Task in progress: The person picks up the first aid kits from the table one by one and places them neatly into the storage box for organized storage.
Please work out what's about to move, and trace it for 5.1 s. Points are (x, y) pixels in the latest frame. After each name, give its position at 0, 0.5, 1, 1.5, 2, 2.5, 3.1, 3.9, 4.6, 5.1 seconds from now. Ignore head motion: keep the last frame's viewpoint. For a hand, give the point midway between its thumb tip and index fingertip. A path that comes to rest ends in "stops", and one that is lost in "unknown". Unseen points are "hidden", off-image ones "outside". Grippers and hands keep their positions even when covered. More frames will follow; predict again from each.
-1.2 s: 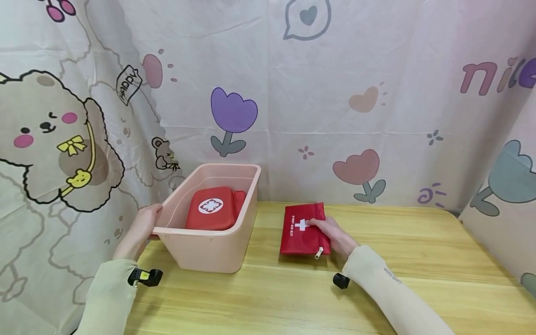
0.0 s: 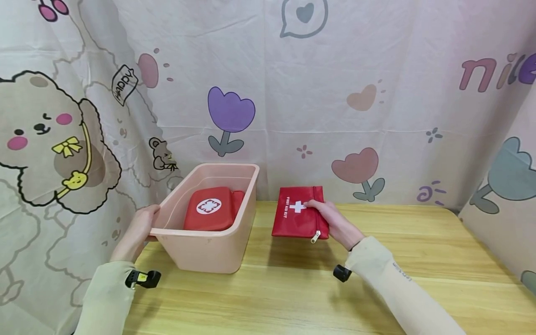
flat red first aid zipper pouch: (300, 212) (297, 205) (293, 194) (287, 185) (274, 182) (265, 181) (254, 180) (234, 183) (222, 184) (214, 184)
right hand: (301, 204) (301, 196) (298, 184) (294, 173) (282, 170) (272, 170) (259, 170) (240, 171) (228, 171) (221, 171)

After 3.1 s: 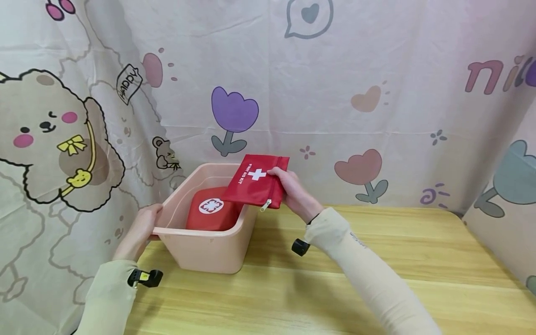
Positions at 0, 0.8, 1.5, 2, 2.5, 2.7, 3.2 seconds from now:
flat red first aid zipper pouch: (257, 181) (237, 183) (225, 184) (217, 184) (212, 189) (212, 196) (211, 204)
right hand: (262, 170) (243, 171) (231, 171) (224, 171) (214, 176) (212, 182) (218, 189)

